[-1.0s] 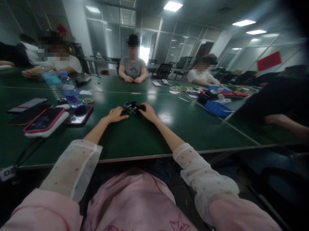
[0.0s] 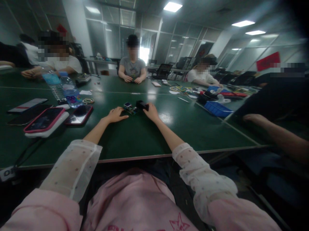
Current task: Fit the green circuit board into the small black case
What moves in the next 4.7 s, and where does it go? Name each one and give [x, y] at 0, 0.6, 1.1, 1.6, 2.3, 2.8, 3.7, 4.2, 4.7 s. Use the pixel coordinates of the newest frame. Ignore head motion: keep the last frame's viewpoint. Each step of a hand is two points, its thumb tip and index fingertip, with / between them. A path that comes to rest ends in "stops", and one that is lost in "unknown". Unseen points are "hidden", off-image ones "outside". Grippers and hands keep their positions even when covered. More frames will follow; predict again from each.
small black case: [142, 105] [142, 105] [140, 98] [132, 103] [131, 108] [131, 110] [146, 93] [147, 105] [147, 105]
right hand: [144, 110]/[146, 105] [144, 110]/[146, 105] [141, 103]/[145, 99] [134, 107]/[136, 102] [134, 114]/[135, 108] [134, 114]/[135, 108] [145, 98]/[150, 92] [148, 109]/[151, 104] [149, 109]/[151, 103]

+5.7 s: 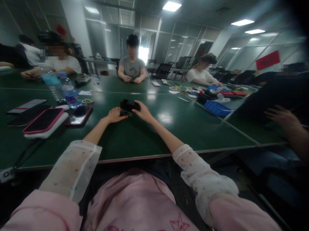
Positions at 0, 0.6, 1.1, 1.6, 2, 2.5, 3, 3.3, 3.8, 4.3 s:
small black case: [130, 105] [129, 111] [129, 111] [129, 110] [133, 102] [143, 106] [142, 106] [141, 106] [142, 97] [130, 111]
right hand: [132, 110]/[133, 102] [132, 116]/[131, 107] [132, 115]/[132, 107] [132, 115]/[132, 107] [135, 107]/[137, 100] [145, 108]/[147, 102] [145, 110]/[146, 103] [145, 110]/[146, 103] [141, 102]/[146, 96] [134, 115]/[133, 107]

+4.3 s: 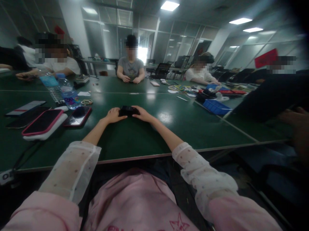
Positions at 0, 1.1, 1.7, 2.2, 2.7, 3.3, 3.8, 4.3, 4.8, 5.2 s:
small black case: [129, 111] [129, 111] [129, 112] [129, 112] [130, 109] [128, 110] [144, 99] [143, 106] stops
left hand: [127, 117]/[122, 109] [127, 116]/[122, 109] [127, 117]/[121, 111] [127, 118]/[123, 112] [129, 113]/[125, 108] [119, 102]/[127, 105] stops
right hand: [132, 115]/[131, 107] [133, 116]/[131, 107] [133, 117]/[131, 107] [133, 118]/[131, 108] [133, 116]/[133, 107] [128, 116]/[131, 109] [143, 103]/[148, 96] [143, 110]/[147, 103] stops

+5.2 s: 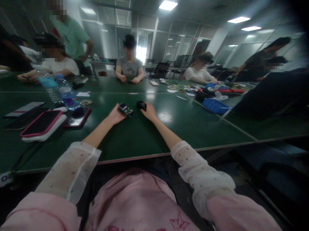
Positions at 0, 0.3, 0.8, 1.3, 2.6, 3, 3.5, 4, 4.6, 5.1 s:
small black case: [141, 106] [141, 106] [141, 106] [128, 102] [126, 110] [126, 109] [141, 101] [138, 106] stops
right hand: [142, 110]/[145, 103] [142, 110]/[145, 103] [142, 109]/[145, 103] [129, 106]/[132, 96] [126, 116]/[127, 106] [127, 114]/[128, 105] [140, 104]/[144, 98] [139, 110]/[141, 104] stops

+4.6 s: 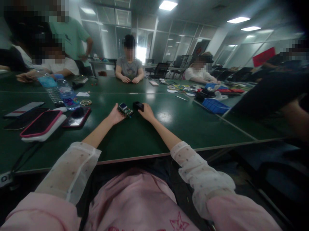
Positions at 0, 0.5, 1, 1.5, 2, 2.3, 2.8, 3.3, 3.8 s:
small black case: [138, 106] [138, 106] [135, 99] [126, 106] [125, 110] stops
right hand: [139, 110]/[141, 104] [139, 110]/[142, 104] [135, 103]/[139, 96] [127, 111]/[129, 101] [127, 116]/[128, 107] stops

